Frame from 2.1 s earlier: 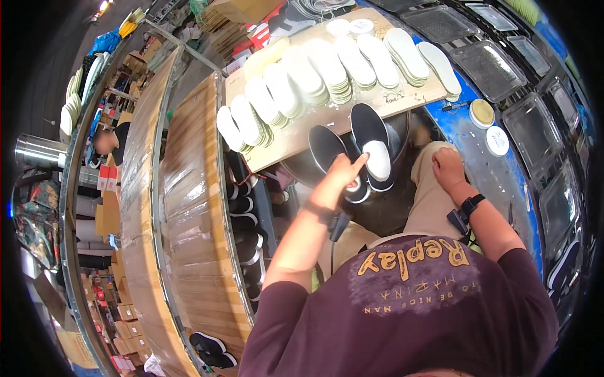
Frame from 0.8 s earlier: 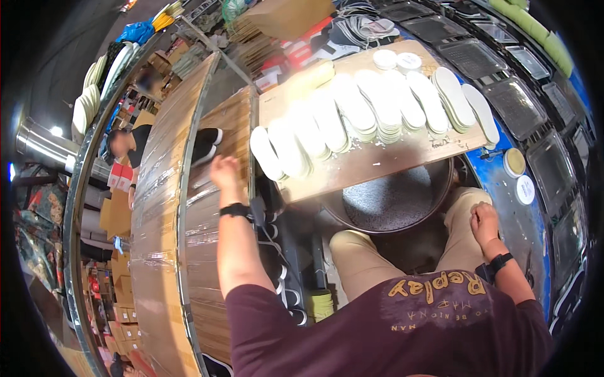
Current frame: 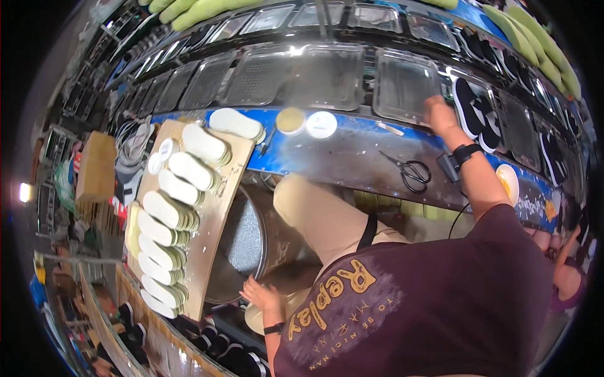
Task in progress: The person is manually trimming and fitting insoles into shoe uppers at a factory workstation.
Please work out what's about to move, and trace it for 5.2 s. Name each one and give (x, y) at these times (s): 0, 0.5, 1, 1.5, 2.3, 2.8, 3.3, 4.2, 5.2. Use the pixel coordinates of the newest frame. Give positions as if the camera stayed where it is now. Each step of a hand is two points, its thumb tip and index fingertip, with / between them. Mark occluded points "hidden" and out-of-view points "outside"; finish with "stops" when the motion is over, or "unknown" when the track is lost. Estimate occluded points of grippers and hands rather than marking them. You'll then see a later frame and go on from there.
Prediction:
black slip-on shoe pair: (476, 113) (453, 107) (225, 243) (234, 262) (224, 299) (243, 304) (239, 304) (230, 278) (230, 278)
black scissors: (408, 171) (408, 171) (408, 171) (377, 171) (332, 172) (218, 290) (257, 235) hidden hidden
white and green insole: hidden hidden hidden hidden hidden hidden hidden (152, 308) (144, 326)
left hand: (271, 287)/(250, 276) (272, 288)/(252, 277) (267, 277)/(258, 273) (242, 270)/(244, 272) (228, 301)/(232, 293) (242, 306)/(247, 298) (240, 300)/(244, 292) (179, 316)/(174, 315) (163, 346)/(161, 343)
right hand: (429, 115)/(428, 104) (447, 118)/(456, 109) (267, 241)/(262, 228) (356, 160)/(357, 154) (346, 180)/(341, 166) (246, 285)/(246, 263) (274, 233)/(278, 216) (200, 267)/(202, 264) (153, 277)/(151, 274)

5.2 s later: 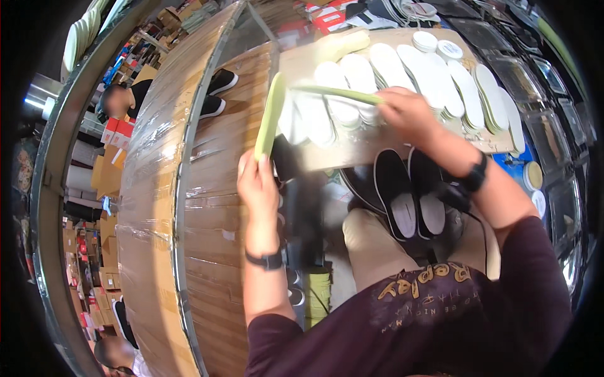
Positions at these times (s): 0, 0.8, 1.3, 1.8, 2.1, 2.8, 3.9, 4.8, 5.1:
black slip-on shoe pair: (410, 193) (410, 193) (408, 189) (403, 187) (401, 186) (309, 218) (215, 326) (275, 182) (218, 245)
white and green insole: (270, 116) (408, 223) (394, 198) (388, 193) (385, 191) hidden hidden hidden hidden
white and green insole: (338, 93) (434, 218) (422, 199) (419, 196) (416, 195) (319, 240) hidden hidden hidden
left hand: (261, 158)/(260, 151) (408, 256)/(407, 255) (392, 214)/(391, 212) (388, 214)/(393, 211) (393, 211)/(389, 213) (305, 233)/(299, 231) (234, 322)/(220, 329) (201, 212)/(226, 180) (153, 313)/(182, 252)
right hand: (381, 107)/(376, 100) (440, 256)/(437, 249) (426, 221)/(427, 219) (423, 221)/(424, 219) (420, 220)/(424, 217) (478, 216)/(478, 214) (460, 225)/(461, 222) (477, 230)/(479, 229) (458, 219)/(460, 218)

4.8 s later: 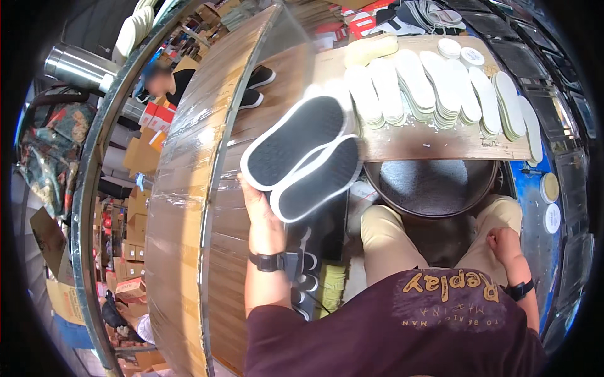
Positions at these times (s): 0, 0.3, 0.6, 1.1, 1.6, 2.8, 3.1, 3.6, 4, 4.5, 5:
black slip-on shoe pair: (304, 158) (249, 194) (163, 265) (144, 317) (156, 357) hidden hidden hidden hidden hidden hidden
black slip-on shoe pair: hidden hidden hidden hidden hidden hidden hidden (480, 194) (434, 185) (451, 187) (448, 184)
left hand: (238, 175)/(263, 155) (179, 247)/(216, 201) (139, 325)/(139, 284) (154, 330)/(133, 329) (148, 278)/(140, 276) (403, 218)/(407, 200) (407, 221)/(409, 204) (455, 242)/(454, 224) (428, 228)/(427, 207) (450, 232)/(452, 227) (452, 185)/(439, 191)
right hand: (489, 239)/(491, 238) (471, 223)/(473, 222) (458, 226)/(461, 224) (470, 234)/(471, 232) (481, 233)/(483, 231) unknown

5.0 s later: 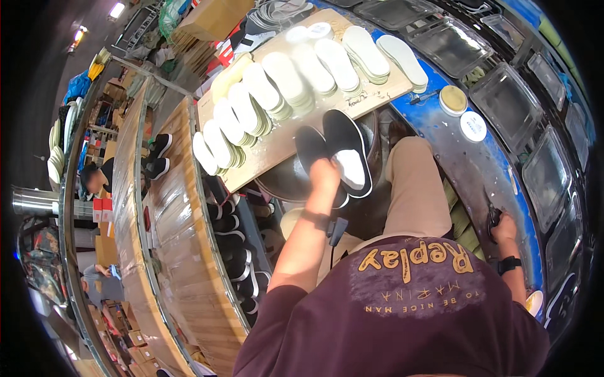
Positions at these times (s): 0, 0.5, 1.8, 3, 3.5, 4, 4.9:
black slip-on shoe pair: (334, 157) (314, 185) (323, 159) (329, 159) (329, 159) (329, 159) (325, 156)
black scissors: (493, 215) (357, 164) (499, 233) hidden hidden hidden hidden
white and green insole: hidden hidden hidden (298, 44) (272, 197) (321, 189) (317, 170)
white and green insole: hidden hidden hidden (337, 64) (386, 137) (345, 177) (341, 158)
left hand: (338, 156)/(331, 167) (305, 191)/(312, 189) (318, 171)/(314, 177) (288, 68)/(287, 62) (236, 213)/(237, 214) (336, 221)/(336, 217) (337, 166)/(331, 167)
right hand: (498, 228)/(502, 218) (360, 181)/(369, 162) (500, 223)/(506, 216) (354, 84)/(354, 84) (419, 111)/(415, 111) (362, 211)/(363, 207) (353, 183)/(358, 182)

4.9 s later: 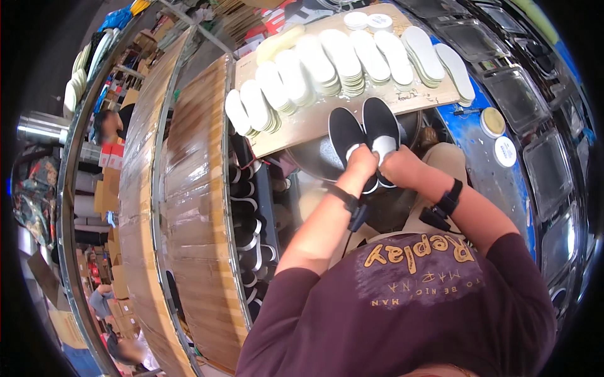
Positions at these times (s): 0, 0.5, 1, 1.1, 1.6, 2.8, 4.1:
black slip-on shoe pair: (364, 141) (274, 169) (187, 103) stops
black slip-on shoe pair: hidden hidden hidden hidden (553, 297) (554, 292) (366, 144)
black scissors: hidden hidden hidden hidden (512, 231) (542, 308) (399, 177)
white and green insole: (383, 147) (279, 175) hidden hidden hidden hidden hidden
left hand: (375, 154)/(368, 155) (270, 179)/(267, 180) (236, 111)/(236, 107) (279, 122)/(281, 121) (354, 190)/(357, 175) (346, 185)/(346, 171) (370, 153)/(361, 163)
right hand: (389, 175)/(393, 175) (462, 186)/(462, 186) (476, 194)/(475, 196) (481, 190)/(482, 192) (510, 238)/(510, 237) (539, 308)/(544, 310) (412, 184)/(411, 171)

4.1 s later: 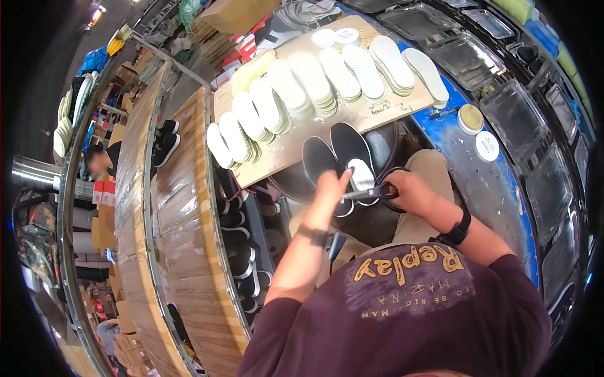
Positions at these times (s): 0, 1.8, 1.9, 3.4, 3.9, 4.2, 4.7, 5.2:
black slip-on shoe pair: (341, 165) (336, 175) (334, 173) (327, 172) stops
black scissors: (377, 192) (504, 255) (505, 252) hidden hidden hidden hidden hidden
white and green insole: hidden hidden hidden (226, 126) (313, 208) (321, 198) (321, 182) (317, 180)
white and green insole: hidden hidden hidden (269, 89) (347, 184) (347, 188) (351, 174) (350, 175)
left hand: (348, 172)/(340, 182) (326, 186)/(324, 192) (328, 185)/(324, 189) (216, 163)/(215, 156) (304, 227)/(300, 227) (332, 226)/(328, 226) (321, 198)/(322, 195) (334, 190)/(332, 196)
right hand: (391, 197)/(388, 185) (507, 246)/(510, 238) (506, 237)/(510, 230) (299, 94)/(297, 87) (370, 193)/(361, 182) (363, 218)/(365, 213) (358, 193)/(362, 189) (356, 195)/(364, 195)

